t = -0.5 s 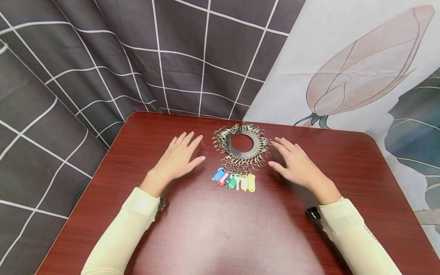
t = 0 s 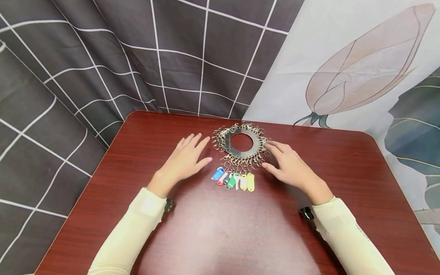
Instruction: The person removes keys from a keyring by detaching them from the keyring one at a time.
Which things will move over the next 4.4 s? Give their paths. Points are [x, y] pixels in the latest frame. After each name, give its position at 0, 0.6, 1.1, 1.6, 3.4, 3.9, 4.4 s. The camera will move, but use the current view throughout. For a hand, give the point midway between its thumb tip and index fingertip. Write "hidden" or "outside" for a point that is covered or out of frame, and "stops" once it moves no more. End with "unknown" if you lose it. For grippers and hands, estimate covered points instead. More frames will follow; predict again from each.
key with plain yellow tag: [250, 182] [250, 182] [250, 182] [250, 182] [252, 176] [254, 172] [254, 170]
left hand: [212, 148] [221, 153] [230, 157] [239, 167] [252, 164] [253, 163] [253, 161]
right hand: [267, 155] [259, 163] [258, 169] [256, 172] [257, 165] [257, 163] [258, 161]

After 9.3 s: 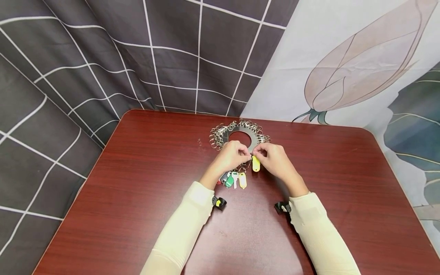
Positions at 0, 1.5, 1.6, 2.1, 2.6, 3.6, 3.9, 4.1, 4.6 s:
key with plain yellow tag: [256, 163] [254, 165] [254, 165] [255, 165] [256, 164] [257, 164] [259, 162] [262, 158] [273, 144]
left hand: [253, 158] [252, 159] [252, 159] [253, 158] [253, 159] [252, 159] [254, 162] [255, 165] [254, 170]
right hand: [257, 153] [255, 155] [255, 155] [256, 155] [256, 154] [258, 153] [260, 151] [264, 147] [278, 134]

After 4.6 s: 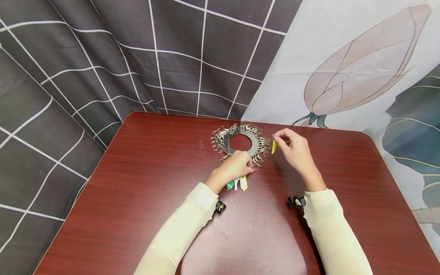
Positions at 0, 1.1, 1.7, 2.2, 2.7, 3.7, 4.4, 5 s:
key with plain yellow tag: [274, 146] [302, 133] [303, 136] [296, 136] stops
left hand: [255, 172] [240, 166] [232, 170] [231, 171] [235, 168] [244, 172] stops
right hand: [278, 136] [310, 126] [304, 129] [297, 130] [289, 131] [256, 163] [251, 173] [251, 168]

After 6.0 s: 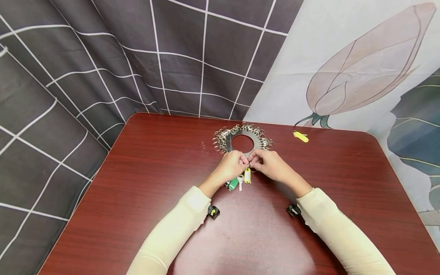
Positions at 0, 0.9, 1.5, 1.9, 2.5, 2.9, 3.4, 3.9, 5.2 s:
key with white-labelled yellow tag: [247, 176] [248, 172] [250, 169] [251, 169] stops

